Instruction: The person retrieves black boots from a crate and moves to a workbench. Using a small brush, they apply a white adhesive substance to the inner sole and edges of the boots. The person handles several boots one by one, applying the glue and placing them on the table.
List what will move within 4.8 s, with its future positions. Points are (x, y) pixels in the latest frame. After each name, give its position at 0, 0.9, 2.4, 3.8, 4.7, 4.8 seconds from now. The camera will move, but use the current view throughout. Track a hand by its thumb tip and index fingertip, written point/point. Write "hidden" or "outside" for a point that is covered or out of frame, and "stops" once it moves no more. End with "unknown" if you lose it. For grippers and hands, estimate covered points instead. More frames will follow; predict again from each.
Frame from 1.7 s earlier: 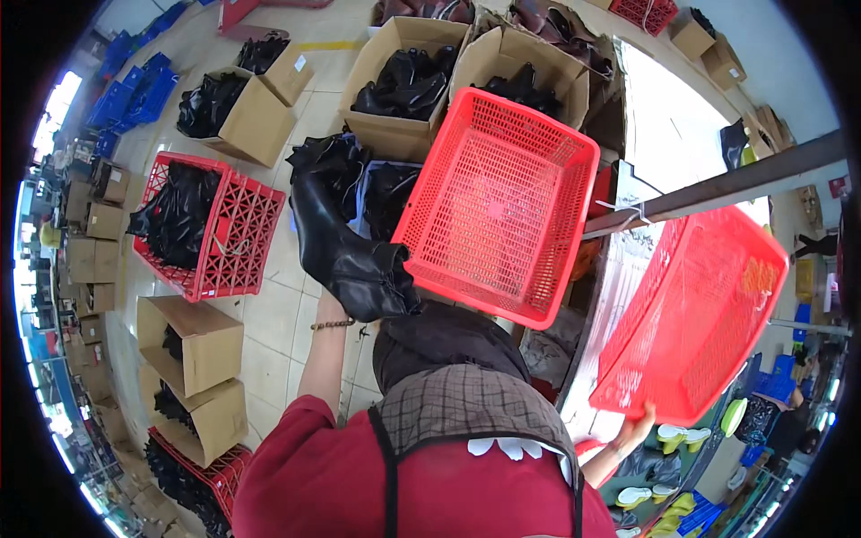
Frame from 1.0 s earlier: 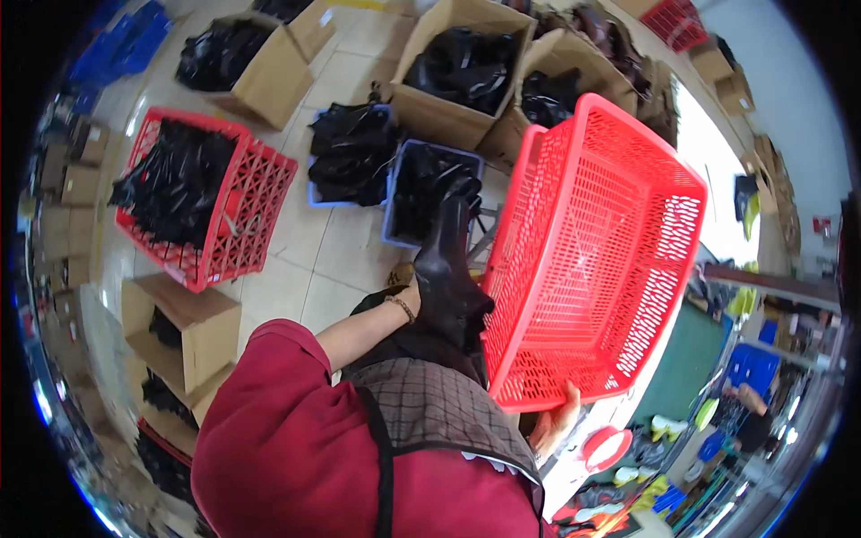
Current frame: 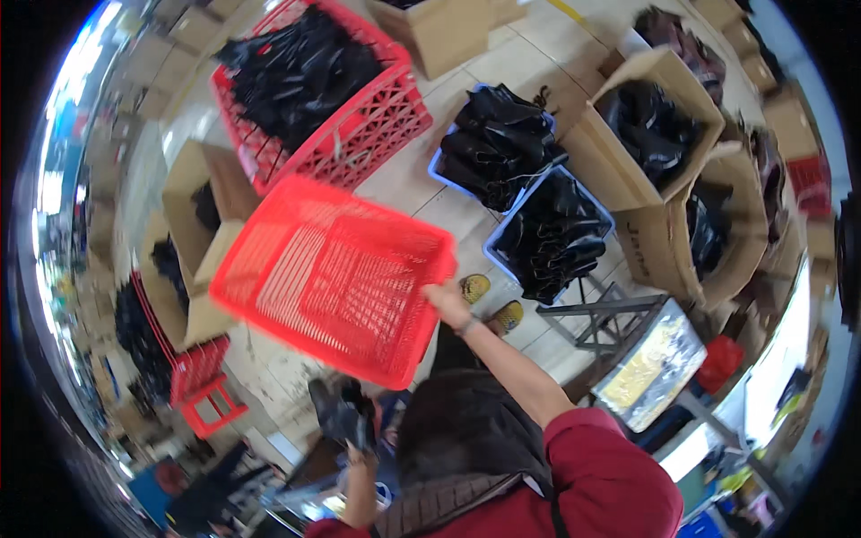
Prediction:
red plastic basket: (336, 280) (398, 232) stops
red plastic basket: (336, 288) (419, 225) (419, 225) (419, 225) hidden hidden
black leather boot upper: (343, 414) (451, 268) (446, 234) (391, 151) (378, 116) (345, 105)
blue basket of black boot uppers: (552, 235) (569, 225) (667, 242) (698, 388) stops
blue basket of black boot uppers: (495, 145) (495, 145) (495, 145) (495, 145) (512, 138) (529, 152)
left hand: (354, 391)/(368, 378) (444, 246)/(444, 247) (500, 199)/(512, 216) (382, 146)/(391, 120) (411, 119)/(413, 131) (392, 136)/(382, 140)
right hand: (424, 288)/(422, 286) (572, 291)/(566, 297) (667, 357)/(661, 357) (557, 237)/(561, 239) (551, 224)/(542, 231) (566, 255)/(556, 259)

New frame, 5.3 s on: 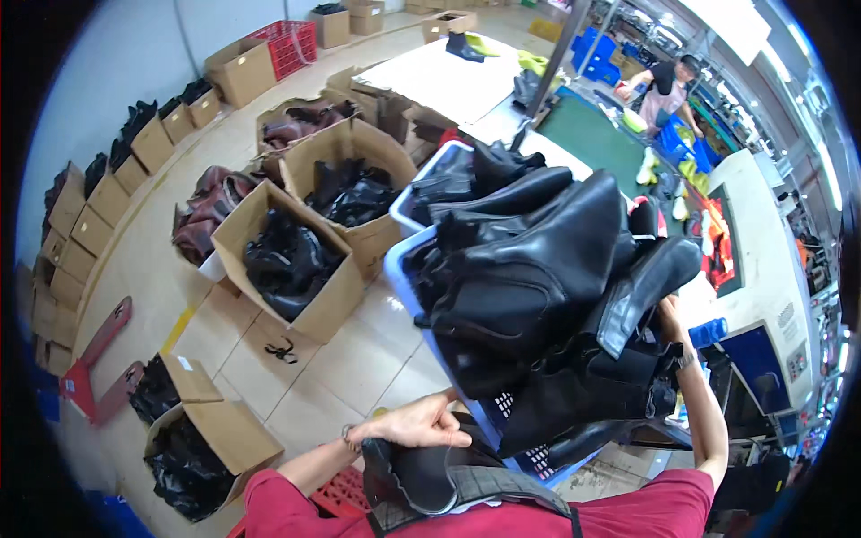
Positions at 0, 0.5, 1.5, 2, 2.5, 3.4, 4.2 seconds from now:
black leather boot upper: (410, 473) (565, 362) (532, 172) (588, 158) (355, 311) (106, 272) (106, 166)
blue basket of black boot uppers: (538, 316) (668, 275) (544, 146) (542, 125) stops
left hand: (469, 441)/(466, 410) (615, 323)/(612, 296) (538, 161)/(543, 166) (571, 142)/(580, 138) (296, 290)/(294, 286) (146, 430)/(148, 427) (113, 280)/(116, 283)
right hand: (647, 288)/(638, 298) (725, 287)/(721, 301) (572, 123)/(576, 137) (632, 107)/(629, 105) (412, 335)/(377, 308) (115, 268)/(118, 258) (107, 171)/(114, 166)

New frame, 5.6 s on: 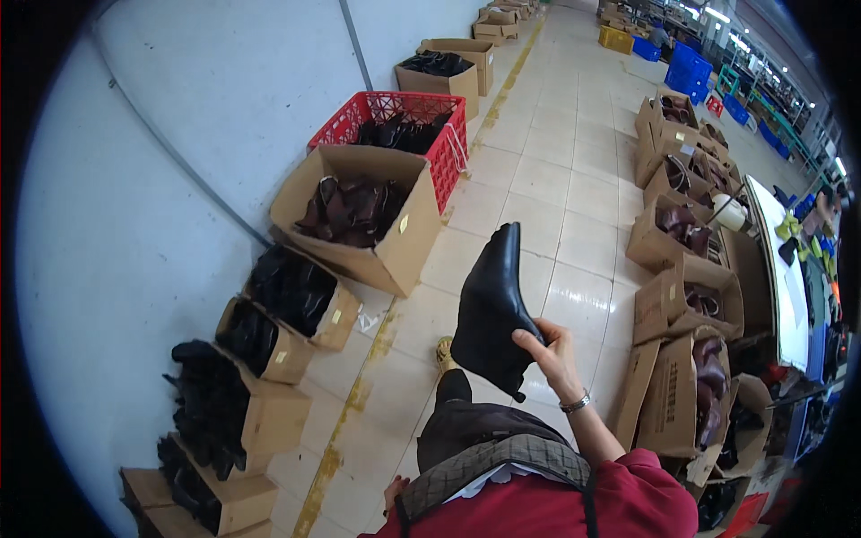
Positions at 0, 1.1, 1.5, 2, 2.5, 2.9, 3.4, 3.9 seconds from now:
black leather boot upper: (492, 312) (495, 94) (467, 82) (455, 38) hidden hidden hidden hidden
left hand: (403, 476)/(397, 471) (485, 99)/(490, 104) (463, 81)/(463, 85) (458, 38)/(461, 43) (523, 45)/(528, 52) (603, 142)/(606, 145) (610, 297)/(608, 298) (577, 372)/(575, 377)
right hand: (516, 332)/(517, 332) (529, 91)/(533, 90) (559, 177)/(563, 183) (557, 169)/(558, 176) (536, 115)/(541, 119) (544, 73)/(561, 73) (581, 156)/(591, 164) (430, 357)/(429, 353)

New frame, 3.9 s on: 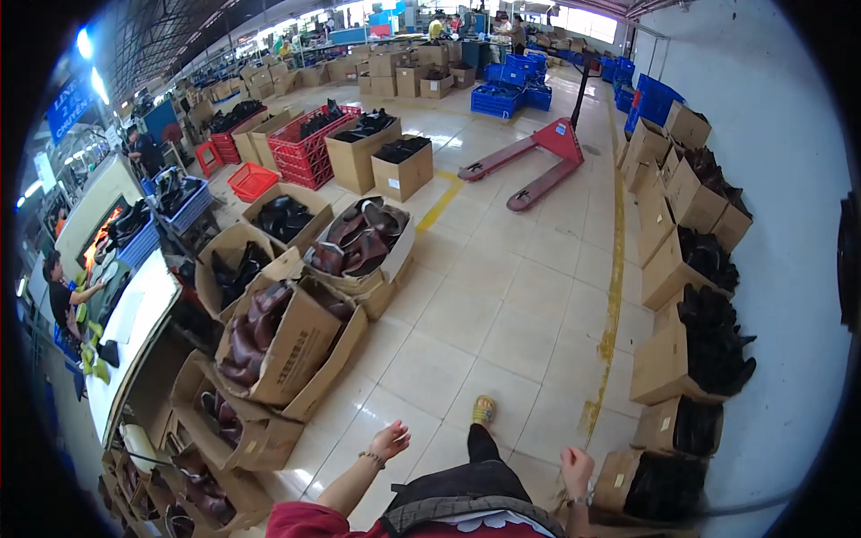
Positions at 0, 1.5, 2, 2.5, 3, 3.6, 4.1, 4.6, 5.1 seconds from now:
left hand: (398, 426)/(400, 422) (403, 233)/(399, 238) (388, 220)/(387, 222) (347, 197)/(346, 204) (325, 196)/(325, 201) (230, 132)/(225, 135) (206, 83)/(207, 81) (179, 101)/(180, 102) (176, 149)/(177, 150)
right hand: (565, 449)/(564, 454) (485, 174)/(487, 178) (424, 146)/(427, 148) (396, 158)/(397, 161) (318, 141)/(319, 142) (300, 153)/(302, 154) (253, 159)/(254, 160) (239, 166)/(240, 167) (221, 174)/(223, 174)

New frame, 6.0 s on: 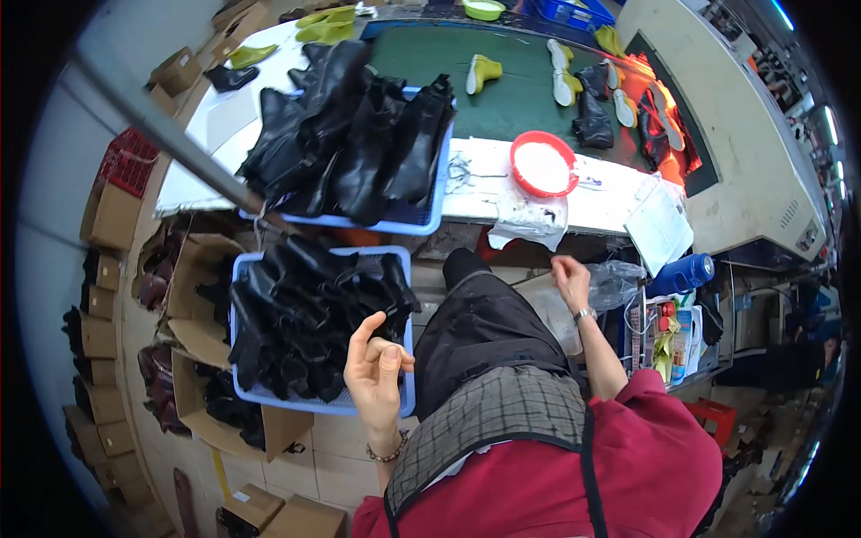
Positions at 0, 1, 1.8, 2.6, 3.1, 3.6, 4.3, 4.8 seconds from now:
black leather boot upper: hidden (294, 50) (549, 238) (518, 224) (525, 206) (532, 204) (527, 200) (516, 119)
small white glue brush: hidden (604, 163) (575, 159) (560, 176) (574, 168) (563, 163) (543, 144) (543, 159)
left hand: (389, 344)/(379, 313) (260, 76)/(249, 59) (508, 256)/(506, 251) (518, 217)/(508, 211) (527, 197)/(519, 187) (535, 186)/(526, 177) (523, 178)/(513, 173) (511, 122)/(488, 97)
right hand: (557, 262)/(555, 262) (598, 170)/(595, 169) (563, 190)/(559, 186) (569, 176)/(568, 172) (586, 172)/(584, 167) (575, 164)/(575, 155) (557, 146)/(555, 140) (538, 164)/(532, 148)

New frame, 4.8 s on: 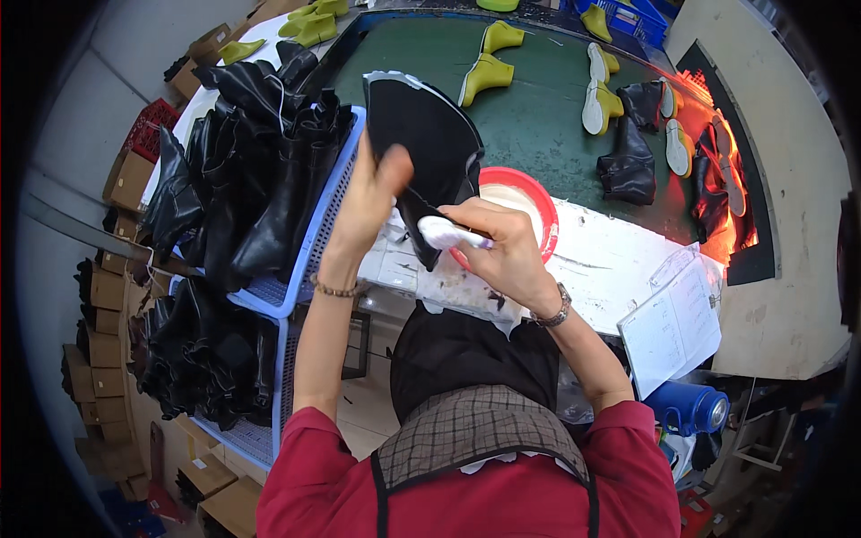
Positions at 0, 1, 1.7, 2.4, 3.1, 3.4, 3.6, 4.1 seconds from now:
black leather boot upper: (425, 161) (463, 246) (467, 223) (449, 170) (403, 135) (377, 150) (375, 198) (405, 240)
small white glue brush: (460, 235) (535, 180) (535, 161) (508, 217) (487, 270) (533, 217) (534, 230) (509, 191)
left hand: (414, 167)/(395, 123) (433, 312)/(435, 243) (440, 300)/(440, 233) (444, 231)/(419, 174) (427, 184)/(400, 150) (396, 224)/(364, 172) (345, 265)/(350, 220) (314, 305)/(352, 245)
right hand: (448, 243)/(441, 215) (554, 198)/(555, 186) (559, 179)/(560, 162) (534, 226)/(535, 208) (513, 278)/(514, 259) (549, 224)/(548, 217) (550, 230)/(551, 227) (532, 201)/(533, 187)

